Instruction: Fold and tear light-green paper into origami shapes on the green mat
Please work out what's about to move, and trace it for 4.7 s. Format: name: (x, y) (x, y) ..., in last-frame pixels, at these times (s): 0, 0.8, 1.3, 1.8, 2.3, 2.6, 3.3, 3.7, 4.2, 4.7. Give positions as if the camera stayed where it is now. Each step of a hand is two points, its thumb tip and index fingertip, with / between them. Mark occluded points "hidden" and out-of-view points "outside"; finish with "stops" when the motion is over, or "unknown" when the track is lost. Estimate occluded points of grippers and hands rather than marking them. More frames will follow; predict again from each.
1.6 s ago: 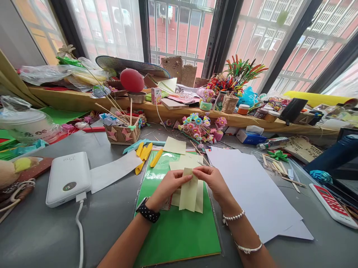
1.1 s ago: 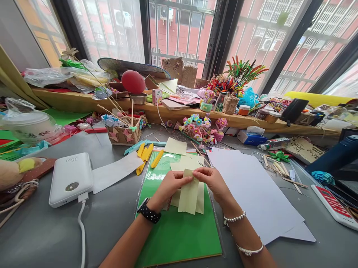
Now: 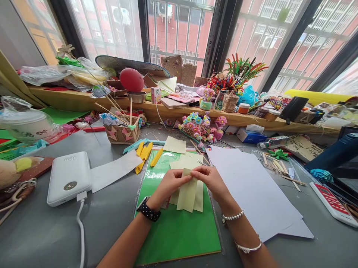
light-green folded paper strip: (187, 191) (186, 190) (186, 198) (186, 187) (184, 159) (185, 157) (186, 158) (183, 159) (185, 160) (186, 162)
left hand: (194, 176)/(194, 180) (193, 174)/(192, 178) (196, 181)/(195, 185) (193, 174)/(193, 177) (191, 170)/(193, 167) (189, 169)/(191, 170) (187, 168)/(188, 164) (187, 169)/(190, 170) (187, 168)/(191, 169) (188, 168)/(190, 173)
right hand: (191, 173)/(191, 174) (191, 170)/(194, 179) (193, 174)/(196, 178) (195, 170)/(199, 178) (194, 166)/(192, 168) (195, 166)/(194, 173) (191, 170)/(189, 177) (190, 170)/(190, 178) (187, 176)/(189, 180) (185, 176)/(189, 182)

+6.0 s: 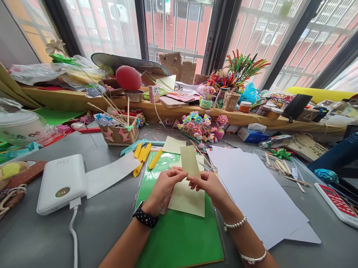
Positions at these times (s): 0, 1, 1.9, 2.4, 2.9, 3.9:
left hand: (187, 172)/(188, 179) (188, 171)/(190, 175) (189, 172)/(189, 174) (192, 174)/(191, 179) (194, 179)/(192, 177) (193, 175)/(193, 179)
right hand: (188, 178)/(188, 184) (191, 173)/(190, 180) (196, 177)/(189, 173) (193, 173)/(193, 177) (193, 174)/(194, 170) (194, 170)/(193, 177)

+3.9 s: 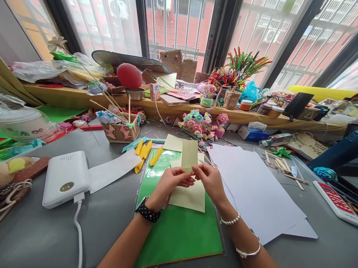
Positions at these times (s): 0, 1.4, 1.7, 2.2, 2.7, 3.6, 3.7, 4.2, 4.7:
light-green folded paper strip: (190, 157) (185, 161) (190, 167) (191, 178) (189, 179) (191, 188) (191, 188) (190, 190) (189, 190)
left hand: (193, 172)/(193, 176) (193, 171)/(191, 174) (197, 178)/(196, 180) (193, 171)/(194, 170) (188, 166)/(187, 176) (195, 174)/(197, 178) (196, 175)/(196, 180) (196, 177)/(194, 184) (196, 179)/(194, 184)
right hand: (194, 167)/(194, 173) (194, 168)/(194, 178) (197, 166)/(197, 170) (196, 168)/(194, 168) (197, 170)/(189, 163) (196, 169)/(193, 173) (196, 170)/(193, 174) stops

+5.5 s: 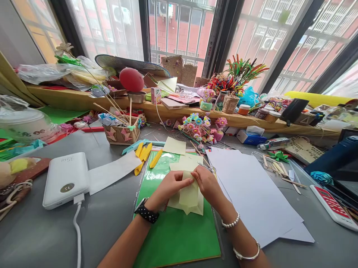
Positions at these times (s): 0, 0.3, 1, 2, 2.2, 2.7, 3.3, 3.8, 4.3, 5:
light-green folded paper strip: (189, 191) (187, 190) (190, 167) (187, 161) (188, 163) (189, 161) (187, 163) stops
left hand: (195, 181)/(192, 186) (193, 177)/(191, 183) (190, 174)/(185, 160) (188, 169)/(188, 173) (189, 170)/(189, 173) (189, 171)/(185, 163) (191, 176)/(187, 164) (191, 175)/(187, 164) (192, 176)/(188, 165) (189, 173)/(185, 165)
right hand: (193, 172)/(195, 181) (193, 172)/(195, 181) (203, 163)/(206, 169) (196, 175)/(188, 173) (194, 178)/(188, 177) (192, 172)/(191, 175) (191, 173)/(192, 165) (191, 171)/(190, 176) stops

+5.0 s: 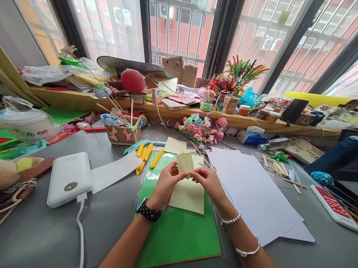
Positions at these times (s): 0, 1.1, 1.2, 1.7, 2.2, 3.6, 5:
light-green folded paper strip: (185, 163) (182, 161) (182, 162) (182, 162) (181, 165) (192, 171) (191, 174)
left hand: (189, 171)/(186, 164) (188, 170)/(179, 161) (188, 170)/(178, 161) (188, 169)/(182, 160) (190, 173)/(183, 162) (187, 168)/(187, 168) (188, 171)/(190, 169)
right hand: (191, 172)/(190, 176) (186, 176)/(187, 181) (186, 177)/(188, 181) (186, 178)/(187, 184) (189, 177)/(188, 183) (199, 168)/(196, 168) (197, 169)/(193, 167)

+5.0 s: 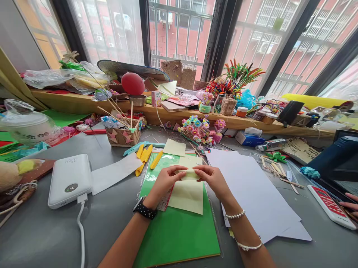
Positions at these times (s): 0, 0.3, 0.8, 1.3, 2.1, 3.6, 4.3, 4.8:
light-green folded paper strip: (190, 175) (189, 176) (189, 177) (189, 177) (189, 176) (189, 179) (190, 174) (186, 168)
left hand: (188, 172)/(189, 170) (188, 172)/(190, 173) (187, 172)/(189, 173) (187, 172)/(188, 173) (185, 171)/(187, 173) (189, 174)/(188, 178) (184, 169)/(186, 173) (183, 168)/(184, 170)
right hand: (196, 170)/(192, 169) (195, 172)/(191, 170) (194, 173)/(191, 171) (194, 172)/(191, 171) (196, 171)/(193, 171) (193, 174)/(192, 175) (199, 167)/(197, 171) (189, 178)/(187, 177)

